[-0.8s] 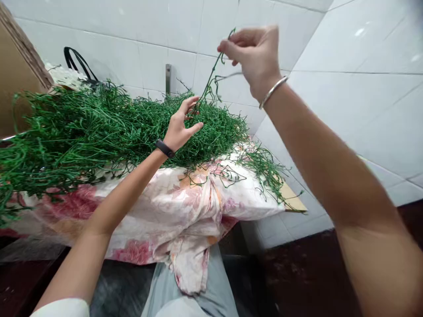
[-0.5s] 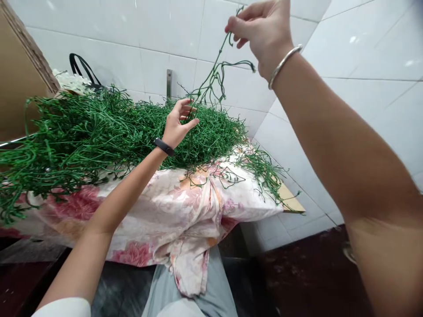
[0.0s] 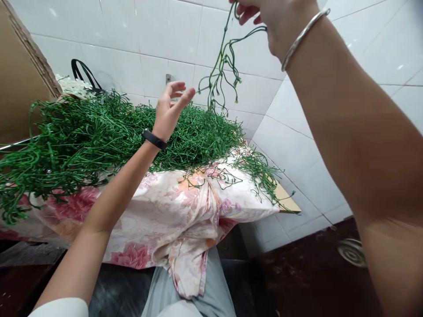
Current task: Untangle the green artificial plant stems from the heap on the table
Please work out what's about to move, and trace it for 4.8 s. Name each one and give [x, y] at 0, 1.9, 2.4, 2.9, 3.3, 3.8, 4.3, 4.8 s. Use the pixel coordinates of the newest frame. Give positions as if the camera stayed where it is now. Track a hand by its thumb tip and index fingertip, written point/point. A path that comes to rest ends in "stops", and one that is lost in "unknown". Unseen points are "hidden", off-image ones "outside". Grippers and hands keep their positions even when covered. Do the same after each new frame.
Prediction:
green branched artificial plant stem: [221, 63] [194, 178] [195, 178] [195, 174] stops
left hand: [193, 91]/[189, 83] [215, 160]/[211, 163] [215, 161]/[211, 164] [212, 154]/[210, 155] [215, 151]/[212, 150] [215, 153]/[213, 154] [215, 160]/[212, 158] [215, 161]/[210, 158]

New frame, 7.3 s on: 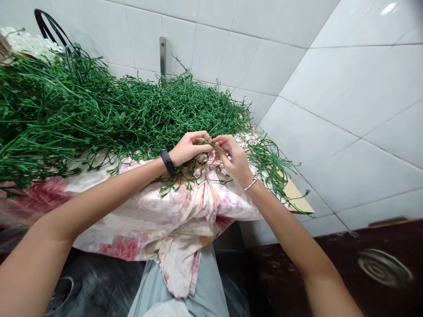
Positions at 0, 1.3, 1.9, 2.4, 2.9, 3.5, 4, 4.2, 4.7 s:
right hand: [218, 150]/[213, 143] [219, 146]/[217, 141] [213, 153]/[207, 146] [216, 144]/[213, 151] [209, 153]/[209, 144] [215, 151]/[211, 148] [215, 147]/[217, 154] [216, 147]/[220, 154] [210, 152]/[209, 153]

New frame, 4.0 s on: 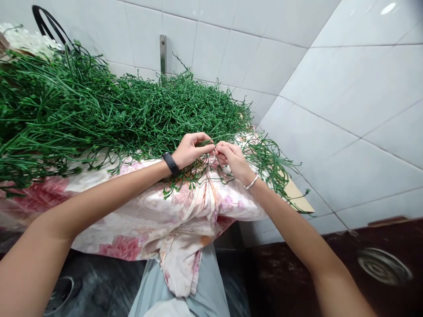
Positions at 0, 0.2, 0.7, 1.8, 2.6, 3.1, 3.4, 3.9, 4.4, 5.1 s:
left hand: [217, 146]/[214, 147] [217, 147]/[216, 147] [212, 142]/[210, 145] [215, 136]/[211, 136] [211, 134]/[207, 136] [217, 142]/[211, 149] [216, 141]/[213, 142] [216, 140]/[212, 140] [217, 142]/[216, 149] [215, 144]/[214, 145]
right hand: [217, 146]/[218, 153] [217, 146]/[222, 154] [212, 152]/[210, 152] [222, 143]/[217, 143] [227, 155]/[227, 142] [219, 149]/[214, 143] [217, 148]/[214, 147] [217, 145]/[213, 145] [218, 147]/[215, 145] [218, 144]/[218, 153]

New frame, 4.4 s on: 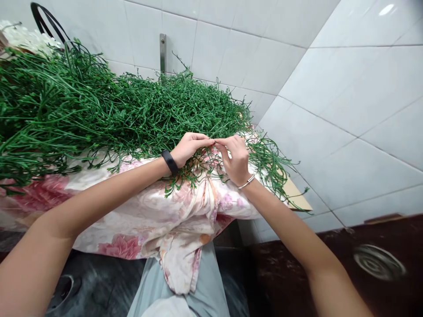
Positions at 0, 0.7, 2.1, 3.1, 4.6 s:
left hand: [216, 141]/[215, 148] [214, 142]/[213, 144] [217, 142]/[215, 142] [217, 140]/[213, 139] [211, 141]/[211, 144]
right hand: [218, 145]/[215, 144] [218, 143]/[217, 152] [219, 141]/[221, 154] [215, 148]/[215, 143] [218, 144]/[216, 151]

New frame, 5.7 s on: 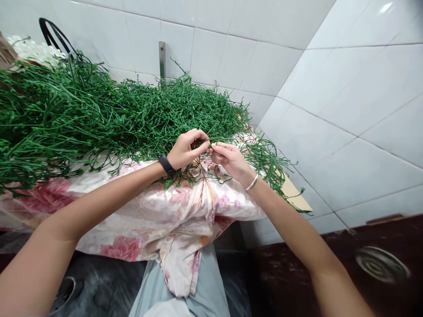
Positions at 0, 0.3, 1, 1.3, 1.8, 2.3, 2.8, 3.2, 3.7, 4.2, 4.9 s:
left hand: [209, 143]/[207, 145] [209, 142]/[206, 145] [206, 151]/[201, 154] [209, 154]/[204, 155] [207, 151]/[201, 155] [207, 150]/[203, 153] [208, 142]/[200, 150] [211, 150]/[207, 152] [211, 152]/[204, 156] [208, 154]/[198, 159] [210, 149]/[204, 157]
right hand: [214, 145]/[212, 153] [212, 146]/[211, 149] [211, 154]/[209, 153] [214, 154]/[209, 152] [212, 153]/[210, 153] [212, 149]/[214, 158] [210, 153]/[212, 146] [218, 149]/[221, 162] [225, 157]/[228, 148] [219, 178]/[201, 176] [221, 166]/[212, 157]

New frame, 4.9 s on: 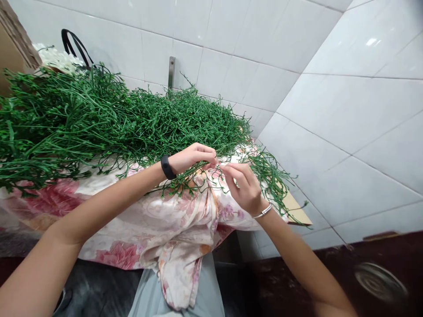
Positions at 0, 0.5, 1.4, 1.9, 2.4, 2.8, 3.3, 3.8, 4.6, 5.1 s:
green branched artificial plant stem: [194, 174] [195, 168] stops
left hand: [218, 161]/[211, 167] [218, 150]/[216, 142] [215, 145]/[212, 140] [214, 149]/[210, 141] [208, 151]/[211, 146] [212, 154]/[212, 148] [214, 154]/[214, 146] stops
right hand: [227, 177]/[220, 168] [234, 159]/[232, 152] [215, 153]/[219, 139] [221, 147]/[222, 146] [220, 153]/[217, 150] [221, 155]/[220, 148] [219, 159]/[212, 154] [218, 160]/[212, 153] [216, 155]/[216, 154] [219, 161]/[215, 155]

